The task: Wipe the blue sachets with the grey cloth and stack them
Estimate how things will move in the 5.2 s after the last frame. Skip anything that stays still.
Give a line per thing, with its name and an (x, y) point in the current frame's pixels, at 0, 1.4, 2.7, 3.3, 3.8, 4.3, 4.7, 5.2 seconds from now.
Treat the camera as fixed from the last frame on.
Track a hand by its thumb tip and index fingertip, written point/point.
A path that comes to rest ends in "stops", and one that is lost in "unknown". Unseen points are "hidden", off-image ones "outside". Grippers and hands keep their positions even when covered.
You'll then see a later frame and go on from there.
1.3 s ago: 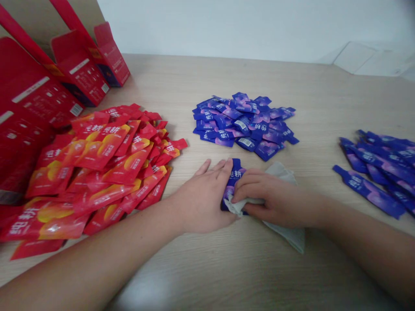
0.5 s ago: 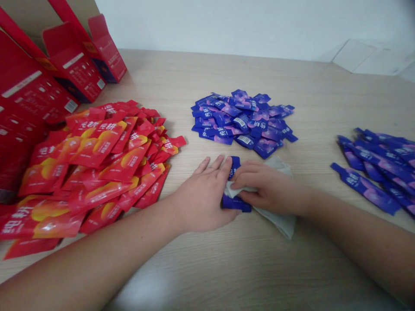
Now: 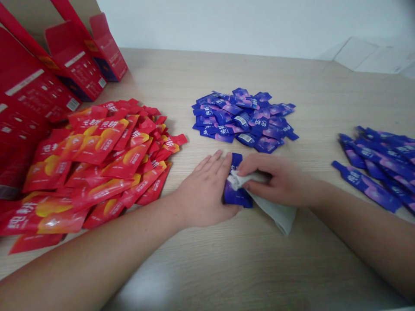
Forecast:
grey cloth: (274, 204) (273, 197) (277, 196) (279, 190) (274, 176) (271, 198) (278, 232) (273, 206)
blue sachet: (238, 182) (239, 183) (239, 182) (240, 183) (240, 168) (239, 199) (231, 193) (233, 196)
left hand: (238, 208)/(232, 156) (236, 202)/(234, 156) (238, 202)/(236, 159) (235, 204)/(241, 165) (227, 189)/(239, 172) (253, 243)/(241, 180) (231, 229)/(237, 161) (235, 219)/(235, 158)
right hand: (244, 185)/(239, 181) (244, 172)/(238, 167) (247, 173)/(239, 169) (248, 163)/(244, 159) (264, 146)/(267, 140) (259, 166)/(259, 160) (241, 207)/(233, 204) (239, 175)/(235, 170)

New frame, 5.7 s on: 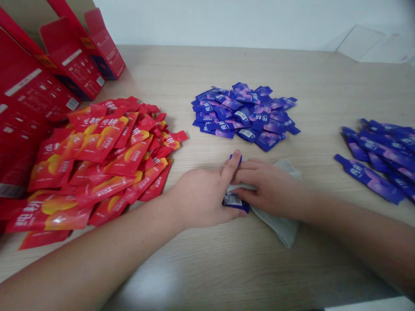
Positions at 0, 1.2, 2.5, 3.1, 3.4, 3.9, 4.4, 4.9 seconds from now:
grey cloth: (278, 216) (275, 201) (276, 194) (286, 189) (286, 180) stops
blue sachet: (235, 190) (237, 186) (236, 184) (228, 150) (286, 166) hidden hidden hidden
left hand: (241, 209)/(238, 151) (236, 203)/(234, 149) (237, 204)/(235, 150) (226, 158)/(232, 151) (258, 220)/(272, 179) (252, 210)/(260, 179) (257, 213)/(261, 180) (257, 216)/(262, 181)
right hand: (234, 189)/(230, 189) (240, 173)/(237, 171) (237, 173)/(232, 170) (251, 164)/(244, 149) (282, 161)/(266, 148) unknown

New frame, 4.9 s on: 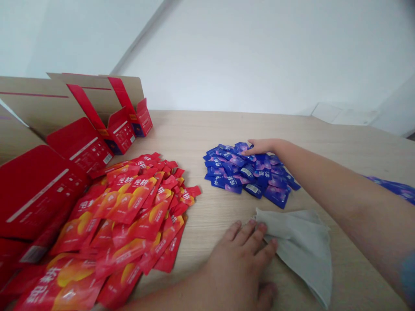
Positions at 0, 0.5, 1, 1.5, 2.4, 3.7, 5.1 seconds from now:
grey cloth: (302, 244) (302, 244) (302, 244) (302, 244) (302, 238) (293, 283) (280, 248)
blue sachet: (244, 149) (243, 143) (249, 160) (251, 156) (243, 227) (241, 225) (246, 241)
left hand: (282, 296)/(279, 244) (284, 295)/(278, 244) (283, 292)/(278, 243) (280, 291)/(278, 243) (249, 248)/(250, 216) (254, 261)/(238, 202) (261, 290)/(241, 205)
right hand: (241, 155)/(245, 142) (242, 153)/(240, 139) (244, 166)/(242, 158) (251, 156)/(250, 155) (275, 233)/(264, 228) (253, 260)/(245, 261) (249, 224)/(241, 222)

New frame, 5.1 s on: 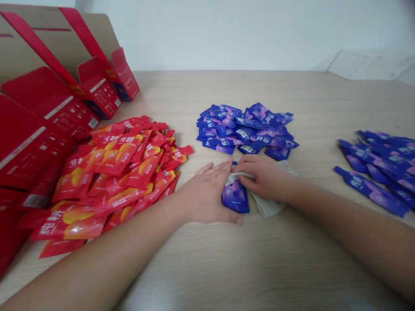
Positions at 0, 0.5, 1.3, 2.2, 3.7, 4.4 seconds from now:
grey cloth: (266, 195) (271, 214) (274, 211) (277, 220) (278, 198) (277, 211)
blue sachet: (235, 191) (231, 185) (235, 187) (234, 184) (249, 192) (241, 193)
left hand: (244, 226)/(232, 162) (243, 212)/(230, 163) (243, 218)/(231, 162) (244, 214)/(233, 163) (256, 220)/(257, 199) (250, 221)/(239, 164)
right hand: (239, 178)/(232, 177) (242, 204)/(237, 202) (242, 193)/(237, 189) (247, 200)/(237, 202) (266, 166)/(264, 163) (248, 190)/(236, 191)

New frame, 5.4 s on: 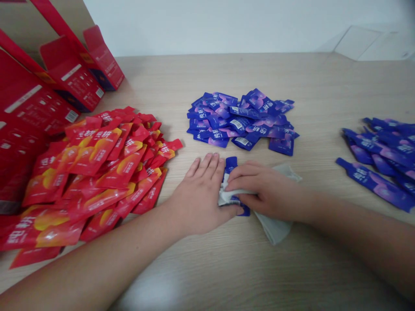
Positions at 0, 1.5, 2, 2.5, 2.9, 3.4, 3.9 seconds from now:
grey cloth: (270, 216) (272, 209) (270, 200) (266, 197) (271, 205) (270, 183) (275, 189)
blue sachet: (233, 188) (234, 187) (234, 187) (235, 186) (235, 188) (229, 164) (209, 143)
left hand: (244, 209)/(224, 161) (239, 217)/(228, 159) (239, 215)/(229, 158) (240, 205)/(227, 161) (240, 207)/(227, 156) (222, 194)/(231, 171) (205, 157)/(201, 148)
right hand: (237, 194)/(227, 197) (245, 187)/(234, 182) (240, 175)/(232, 175) (246, 172)/(238, 165) (239, 182)/(229, 182) (248, 157)/(242, 155) (248, 174)/(243, 151)

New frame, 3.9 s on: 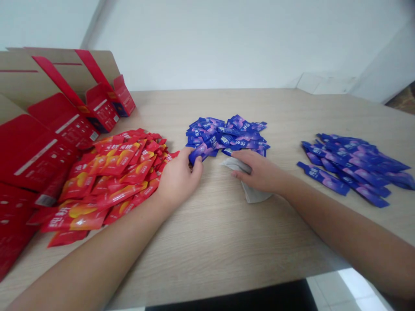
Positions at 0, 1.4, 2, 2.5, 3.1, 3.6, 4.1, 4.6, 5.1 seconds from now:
blue sachet: hidden hidden (232, 122) (236, 110) (237, 114) (227, 127) (222, 116) (217, 162) (214, 180)
left hand: (200, 160)/(197, 155) (237, 211)/(242, 187) (238, 210)/(243, 187) (237, 209)/(242, 187) (238, 209)/(242, 187) (238, 209)/(243, 187) (238, 210)/(243, 188) (221, 171)/(219, 160) (224, 192)/(213, 158)
right hand: (232, 173)/(228, 158) (295, 132)/(298, 130) (228, 132)/(235, 124) (233, 118)/(238, 108) (233, 119)/(237, 115) (224, 132)/(219, 127) (221, 118)/(222, 115) (219, 158)/(219, 152) (239, 174)/(228, 168)

